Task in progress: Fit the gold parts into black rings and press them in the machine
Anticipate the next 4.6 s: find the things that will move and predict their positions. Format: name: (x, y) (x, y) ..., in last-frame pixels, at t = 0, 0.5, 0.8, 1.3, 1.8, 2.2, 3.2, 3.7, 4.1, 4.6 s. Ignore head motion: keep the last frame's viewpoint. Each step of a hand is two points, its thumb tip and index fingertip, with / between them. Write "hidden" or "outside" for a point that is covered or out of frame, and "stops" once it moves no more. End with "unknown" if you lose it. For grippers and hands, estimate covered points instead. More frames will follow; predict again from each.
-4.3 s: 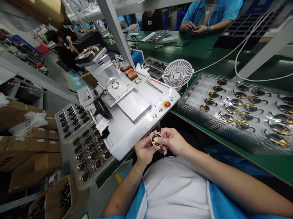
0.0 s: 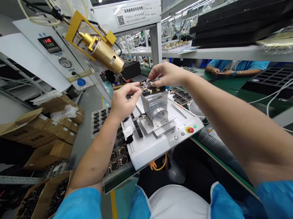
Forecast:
gold ring case: (149, 83) (195, 103) (208, 129) (191, 138) (190, 144) (184, 164) (174, 166) (188, 161) (182, 169) (170, 161)
gold ring case: (140, 89) (154, 86) (155, 86) (151, 83) stops
black disc with ribbon cable: hidden (254, 123) (254, 123) (254, 123) (254, 123) (254, 123) (226, 139) (208, 149) (192, 154) (175, 145)
left hand: (141, 93)/(140, 94) (160, 98)/(156, 87) (158, 99)/(155, 90) (156, 106)/(153, 87) (182, 165)/(178, 152) (186, 167)/(182, 154) (179, 169)/(176, 158) (193, 166)/(190, 152) (186, 174)/(186, 154) (172, 166)/(171, 147)
right hand: (152, 87)/(150, 80) (194, 107)/(196, 100) (207, 128)/(209, 124) (192, 141)/(193, 125) (190, 148)/(189, 133) (183, 176)/(185, 153) unknown

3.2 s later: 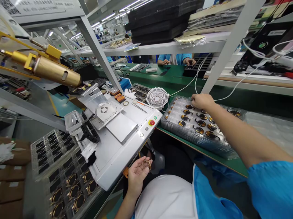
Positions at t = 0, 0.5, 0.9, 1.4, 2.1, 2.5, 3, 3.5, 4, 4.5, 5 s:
gold ring case: (146, 165) (154, 156) (150, 167) (139, 165) (155, 167) (154, 166) (148, 165) (144, 161) stops
black disc with ribbon cable: (174, 124) (163, 140) (151, 151) (136, 148) (145, 142) (148, 144) (149, 147) (143, 161) stops
left hand: (148, 168)/(145, 158) (155, 161)/(153, 147) (150, 174)/(150, 151) (137, 171)/(137, 150) (159, 173)/(149, 149) (158, 175)/(152, 154) (152, 173)/(143, 154) (146, 170)/(140, 155) (145, 171)/(137, 157) (146, 170)/(137, 157) (148, 170)/(139, 158)

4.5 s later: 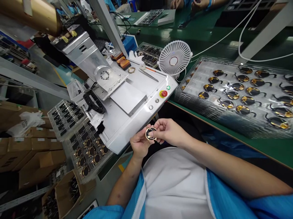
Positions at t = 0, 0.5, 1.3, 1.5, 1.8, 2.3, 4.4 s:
gold ring case: (151, 134) (152, 135) (145, 129) (146, 128) (147, 128) (147, 130) hidden
black disc with ribbon cable: (151, 134) (152, 135) (145, 129) (146, 128) (147, 128) (147, 130) hidden
left hand: (154, 142)/(145, 129) (157, 142)/(146, 130) (151, 134)/(131, 119) (153, 133)/(134, 118) (153, 133)/(136, 119) (154, 134)/(138, 120) (88, 139)/(90, 138)
right hand: (145, 136)/(155, 131) (147, 135)/(157, 134) (143, 114)/(151, 116) (144, 125)/(152, 126) (146, 127)/(152, 130) (148, 128)/(153, 130) unknown

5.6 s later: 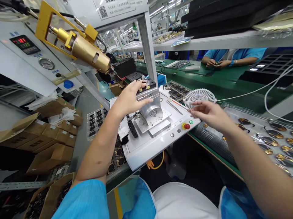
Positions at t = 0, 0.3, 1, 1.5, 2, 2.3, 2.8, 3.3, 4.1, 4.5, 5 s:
gold ring case: (191, 112) (188, 136) (183, 157) (180, 158) (175, 162) (173, 161) (184, 168) (173, 164) (184, 170) (180, 167) (178, 165)
gold ring case: (145, 84) (137, 81) stops
black disc with ribbon cable: (244, 121) (244, 121) (244, 121) (244, 121) (245, 119) (251, 117) (189, 153) (174, 148) (179, 142) (181, 147) (183, 149)
left hand: (152, 100)/(147, 87) (144, 101)/(140, 86) (179, 162)/(177, 150) (180, 162)/(177, 151) (176, 164)/(174, 154) (174, 163)/(173, 154) (185, 176)/(185, 152) (173, 170)/(171, 148) (185, 177)/(180, 150) (181, 175)/(181, 154) (179, 172)/(177, 151)
right hand: (189, 113)/(190, 106) (188, 137)/(189, 123) (180, 165)/(180, 146) (215, 130)/(215, 127) (239, 118)/(249, 121) (248, 118)/(243, 117) (192, 152)/(190, 156) (171, 123)/(174, 124) (177, 144)/(176, 146) (178, 149)/(176, 148) (180, 151)/(181, 151)

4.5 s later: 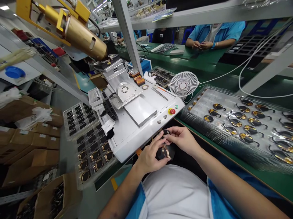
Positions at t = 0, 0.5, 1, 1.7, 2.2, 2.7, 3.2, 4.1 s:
gold ring case: (167, 151) (164, 150) (161, 145) (161, 147) (162, 146) (156, 139) (152, 140) (155, 139)
black disc with ribbon cable: (166, 133) (169, 135) (163, 145) (164, 146) (165, 145) (158, 139) (153, 140) (154, 139)
left hand: (168, 158)/(167, 140) (166, 156)/(163, 137) (162, 154)/(158, 139) (162, 155)/(156, 140) (164, 154)/(158, 141) (158, 145)/(152, 135) (156, 145)/(145, 130) (161, 146)/(150, 130)
right hand: (163, 136)/(162, 134) (166, 137)/(167, 136) (160, 148)/(168, 144) (160, 148)/(166, 142) (157, 148)/(167, 147) (151, 140)/(160, 140) (154, 109)/(159, 112) (158, 139)/(160, 142)

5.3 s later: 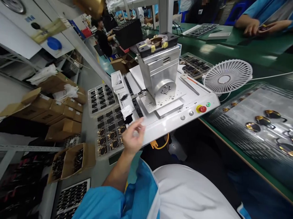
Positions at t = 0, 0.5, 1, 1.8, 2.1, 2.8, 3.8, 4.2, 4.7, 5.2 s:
gold ring case: (156, 41) (156, 41) (156, 41) (165, 0) (232, 37) (237, 114) (204, 118) (192, 148) (191, 149) (187, 150)
gold ring case: hidden hidden (124, 122) (140, 64) (149, 34) (159, 35) (162, 29) stops
black disc with ribbon cable: (272, 114) (272, 114) (272, 114) (272, 114) (272, 114) (272, 114) (272, 114) (272, 114) (277, 111) (281, 112)
left hand: (143, 128)/(141, 120) (125, 134)/(125, 129) (121, 129)/(124, 129) unknown

